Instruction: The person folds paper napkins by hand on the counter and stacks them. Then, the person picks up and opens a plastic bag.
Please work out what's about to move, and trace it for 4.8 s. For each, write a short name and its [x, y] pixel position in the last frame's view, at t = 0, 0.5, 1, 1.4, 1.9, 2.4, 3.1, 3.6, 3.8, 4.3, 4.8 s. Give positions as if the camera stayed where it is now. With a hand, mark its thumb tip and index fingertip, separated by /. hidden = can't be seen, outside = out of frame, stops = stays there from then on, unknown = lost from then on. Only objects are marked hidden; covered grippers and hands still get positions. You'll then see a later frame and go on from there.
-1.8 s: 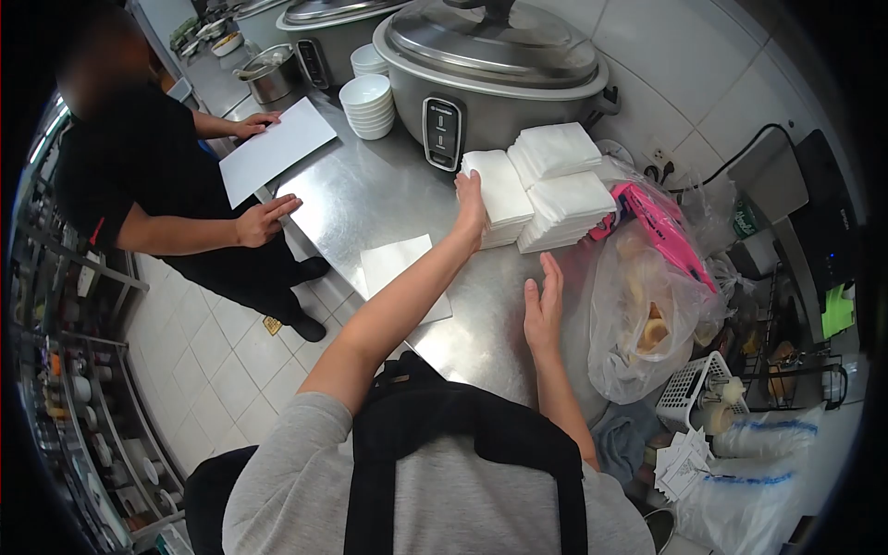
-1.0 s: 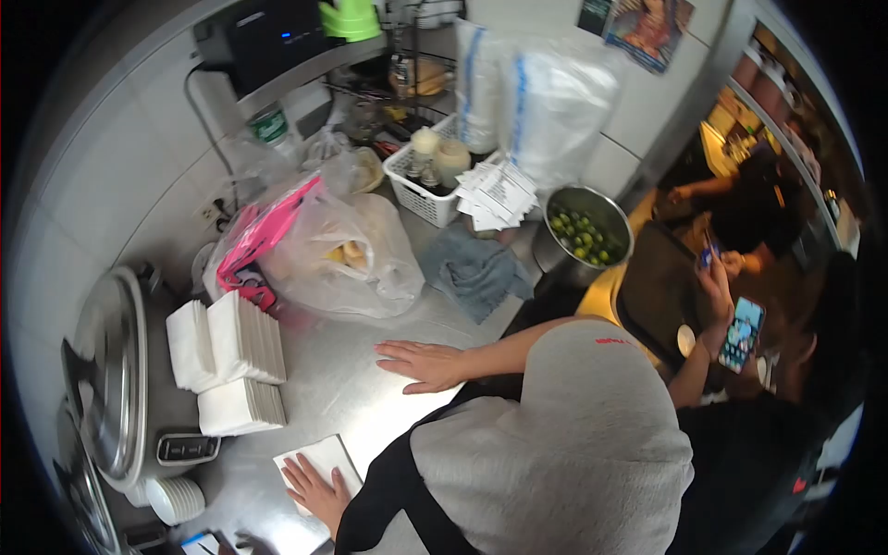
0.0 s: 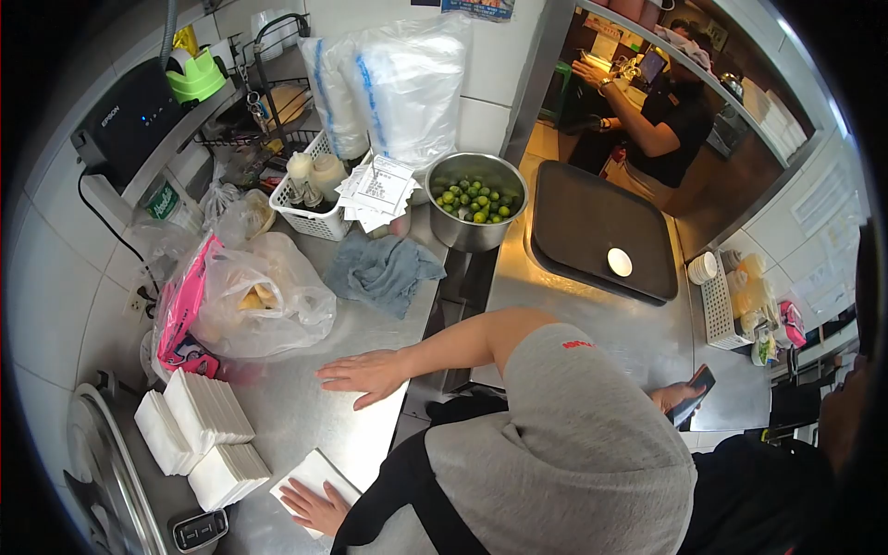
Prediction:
right hand: [360, 405]/[327, 382] [354, 405]/[323, 382] [283, 476]/[270, 474] [260, 463]/[268, 476] [253, 442]/[265, 439] stops

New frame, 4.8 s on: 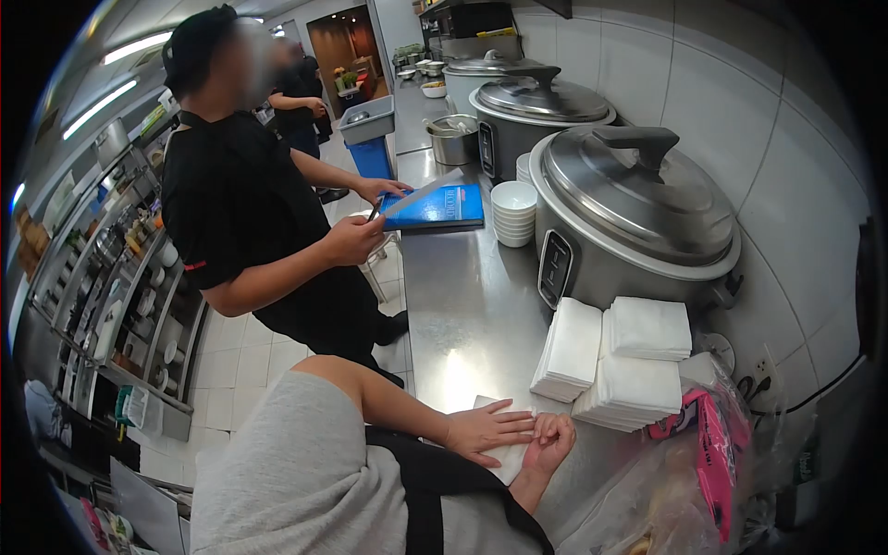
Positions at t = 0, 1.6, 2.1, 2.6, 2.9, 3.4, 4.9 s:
right hand: [564, 414]/[554, 434] [563, 412]/[554, 429] [587, 425]/[569, 425] [571, 416]/[552, 422] stops

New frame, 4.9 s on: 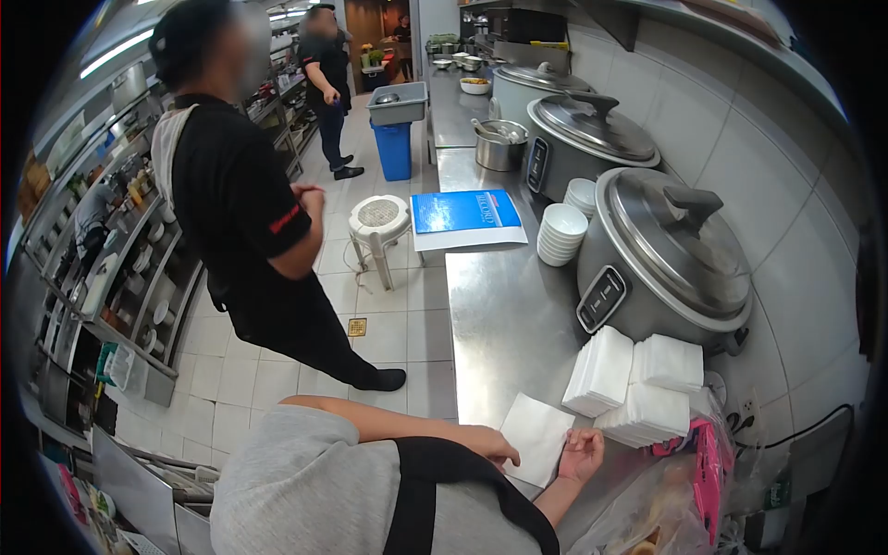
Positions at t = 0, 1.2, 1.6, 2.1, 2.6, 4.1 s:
white paper napkin: [534, 438] [534, 438] [534, 438] [534, 438] [534, 438] [548, 477]
left hand: [499, 472]/[518, 463] [347, 416]/[348, 413] [354, 414]/[356, 406] [343, 402]/[341, 397] [423, 406]/[427, 401] [512, 472]/[518, 471]
right hand: [599, 432]/[587, 436] [594, 433]/[583, 437] [594, 436]/[582, 438] [595, 435]/[585, 436] [576, 461]/[577, 455] [532, 513]/[536, 511]

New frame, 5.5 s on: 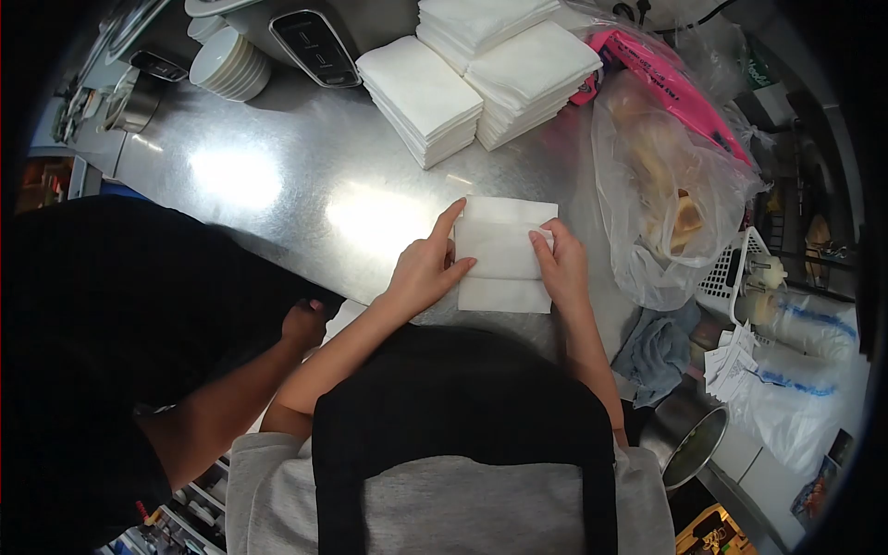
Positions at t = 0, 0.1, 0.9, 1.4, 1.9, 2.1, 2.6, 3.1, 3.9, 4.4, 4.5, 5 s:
white paper napkin: [504, 247] [505, 246] [512, 242] [509, 238] [461, 237] [478, 234] [472, 201] [425, 75] [413, 90] stops
left hand: [471, 258]/[459, 196] [470, 257]/[459, 197] [523, 301]/[526, 232] [480, 316]/[499, 266] [454, 238]/[480, 228] [466, 230]/[473, 215] [449, 180]/[360, 106] [399, 58]/[396, 36] [392, 123]/[401, 114] [408, 78]/[414, 47] [412, 88]/[415, 54] [421, 100]/[418, 57]
right hand: [532, 229]/[540, 230] [534, 230]/[543, 230] [562, 238]/[568, 227] [536, 272]/[528, 250] [492, 278]/[492, 261] [509, 262]/[521, 230] [516, 222]/[533, 178] [520, 236]/[535, 192] [447, 155]/[442, 131] [413, 138]/[407, 91] [416, 151]/[412, 98] [428, 182]/[417, 130]

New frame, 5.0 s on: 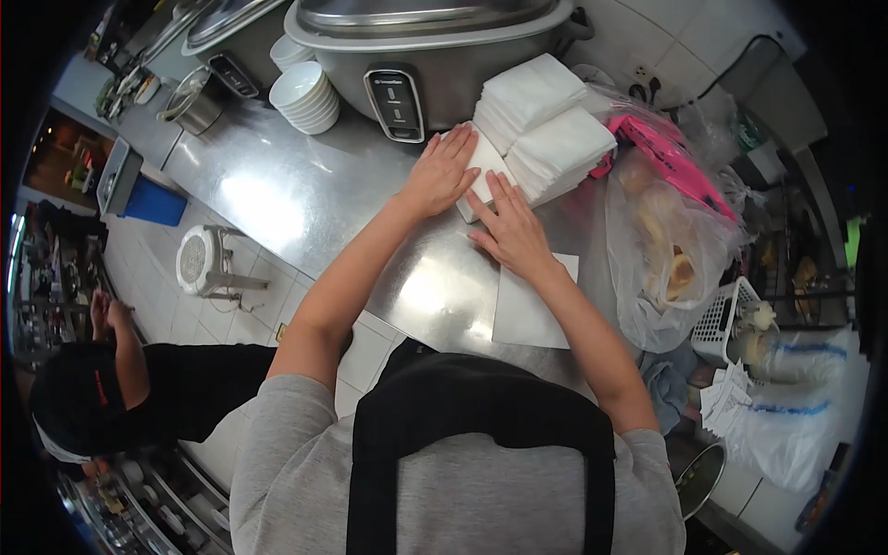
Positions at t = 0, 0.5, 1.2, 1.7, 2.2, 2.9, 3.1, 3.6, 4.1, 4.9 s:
white paper napkin: [527, 304] [536, 299] [537, 287] [537, 288] [536, 284] [538, 284] [540, 286] [536, 269] [463, 137] [476, 147]
left hand: [474, 163]/[475, 127] [504, 333]/[517, 314] [509, 308]/[514, 302] [512, 315]/[523, 298] [514, 289]/[507, 234] [547, 304]/[558, 265] [547, 306]/[559, 265] [485, 328]/[492, 295] [458, 157]/[401, 112] [458, 152]/[435, 116]
right hand: [474, 231]/[471, 188] [550, 344]/[551, 329] [565, 313]/[561, 300] [563, 319]/[563, 306] [562, 275]/[570, 275] [562, 284]/[574, 276] [532, 330]/[550, 291] [557, 303]/[559, 294] [522, 311]/[526, 294] [536, 314]/[540, 298]

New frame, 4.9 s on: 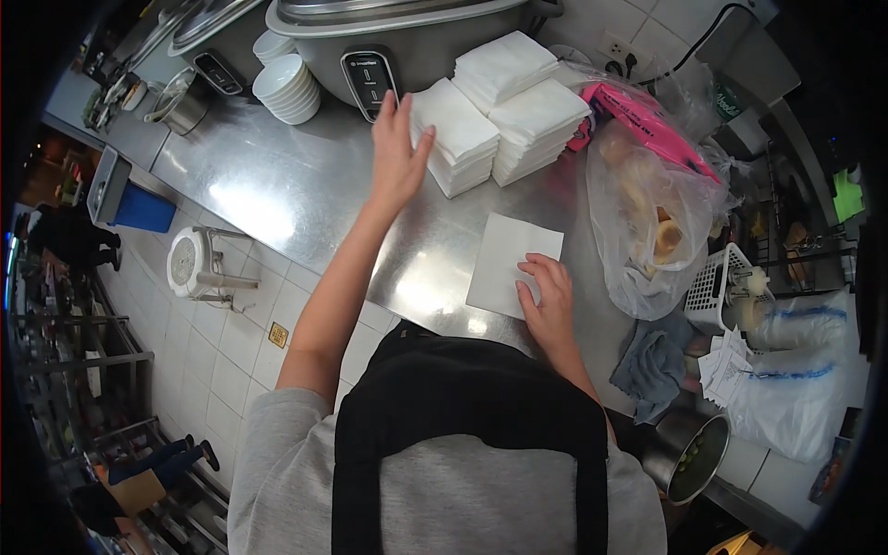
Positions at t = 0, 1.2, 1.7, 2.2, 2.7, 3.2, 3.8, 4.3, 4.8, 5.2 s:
white paper napkin: [512, 265] [513, 264] [513, 262] [516, 256] [515, 255] [517, 254] [518, 254] [513, 250] [490, 215] [451, 115]
left hand: [432, 124]/[409, 92] [480, 295]/[484, 278] [484, 262]/[485, 261] [488, 259]/[486, 224] [489, 252]/[487, 206] [510, 263]/[523, 228] [506, 312]/[527, 264] [497, 294]/[505, 292] [485, 223]/[485, 206] [433, 114]/[405, 96]
right hand: [521, 281]/[523, 265] [536, 297]/[537, 293] [551, 292]/[544, 268] [543, 259]/[546, 259] [545, 244]/[554, 244] [544, 243]/[554, 243] [543, 295]/[546, 269] [547, 275]/[549, 270] [534, 287]/[536, 275] [536, 287]/[537, 274]

